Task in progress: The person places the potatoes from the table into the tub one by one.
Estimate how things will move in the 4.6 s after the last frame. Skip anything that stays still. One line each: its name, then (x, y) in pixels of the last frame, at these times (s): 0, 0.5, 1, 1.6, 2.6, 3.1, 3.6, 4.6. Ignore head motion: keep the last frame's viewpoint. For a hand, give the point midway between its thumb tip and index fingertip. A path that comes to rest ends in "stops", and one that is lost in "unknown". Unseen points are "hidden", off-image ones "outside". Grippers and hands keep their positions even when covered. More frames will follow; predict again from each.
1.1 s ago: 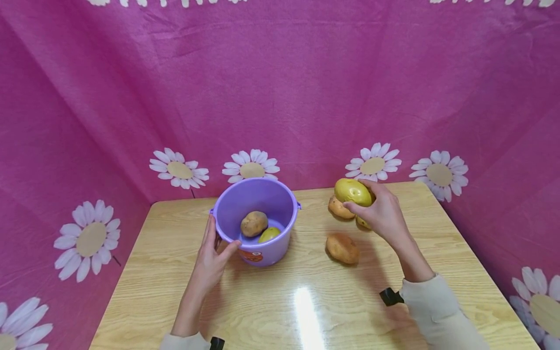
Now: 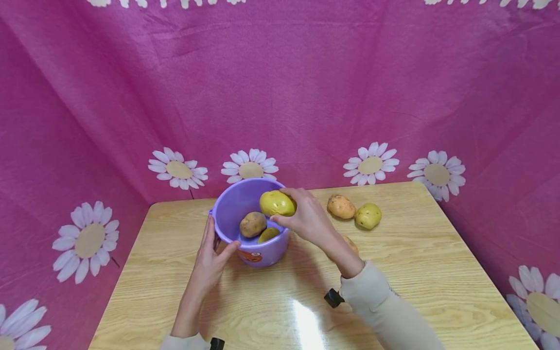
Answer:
smooth yellow potato: (277, 204) (251, 215) (236, 221) (247, 238) stops
right hand: (279, 203) (254, 214) (240, 220) (244, 218) (285, 203) (319, 200) (345, 200) (355, 210)

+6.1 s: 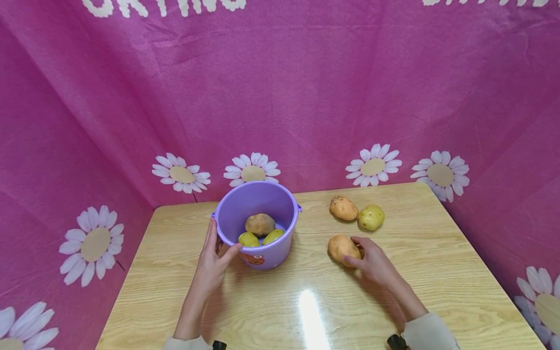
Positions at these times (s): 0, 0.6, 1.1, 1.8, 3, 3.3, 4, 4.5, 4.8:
oblong orange-brown potato: (345, 250) (344, 250) (344, 250) (346, 248) (350, 233) (354, 226) (358, 211) (361, 202) (361, 202)
right hand: (348, 243) (347, 244) (346, 244) (348, 242) (353, 229) (356, 222) (361, 208) (363, 199) (363, 199)

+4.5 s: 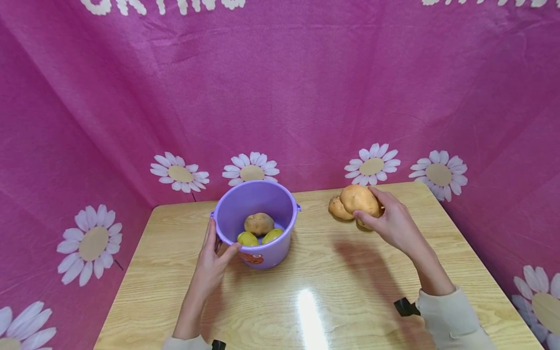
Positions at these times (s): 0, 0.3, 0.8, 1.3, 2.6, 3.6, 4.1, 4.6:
oblong orange-brown potato: (360, 201) (360, 201) (348, 201) (327, 200) (268, 211) (260, 235) (264, 238) (264, 238)
right hand: (361, 199) (361, 199) (350, 198) (329, 198) (272, 207) (262, 214) (263, 214) (282, 199)

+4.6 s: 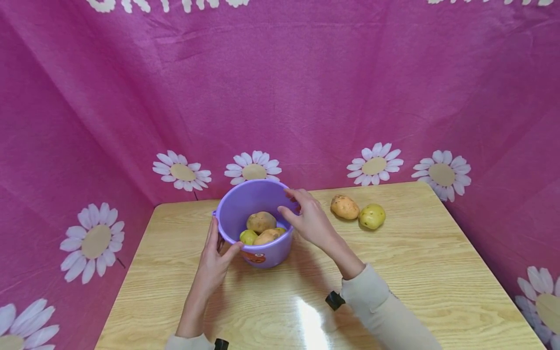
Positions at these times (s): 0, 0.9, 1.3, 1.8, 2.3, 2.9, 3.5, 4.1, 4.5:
right hand: (285, 198) (332, 192) (357, 191) (384, 195) (399, 198) (393, 209) (383, 222) (377, 219) (376, 214)

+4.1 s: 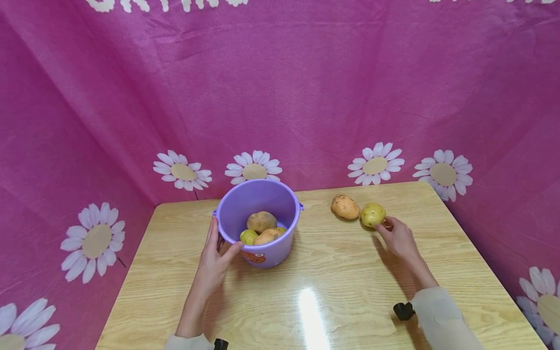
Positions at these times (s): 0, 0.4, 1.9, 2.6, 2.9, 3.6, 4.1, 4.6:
spotted yellow potato: (373, 215) (374, 215) (372, 212) (376, 212) (381, 207) (386, 193) (393, 180) (391, 180)
right hand: (378, 219) (377, 214) (375, 212) (378, 212) (379, 210) (387, 195) (393, 184) (392, 183)

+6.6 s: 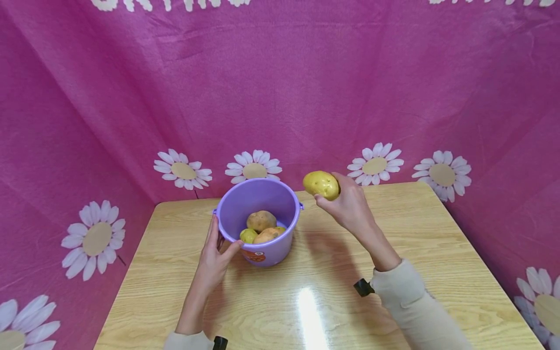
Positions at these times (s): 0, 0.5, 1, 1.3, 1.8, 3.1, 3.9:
spotted yellow potato: (321, 185) (295, 189) (270, 198) (260, 200) (253, 219) (278, 216) (278, 216)
right hand: (323, 188) (300, 190) (275, 198) (265, 203) (260, 199) (289, 191) (327, 185)

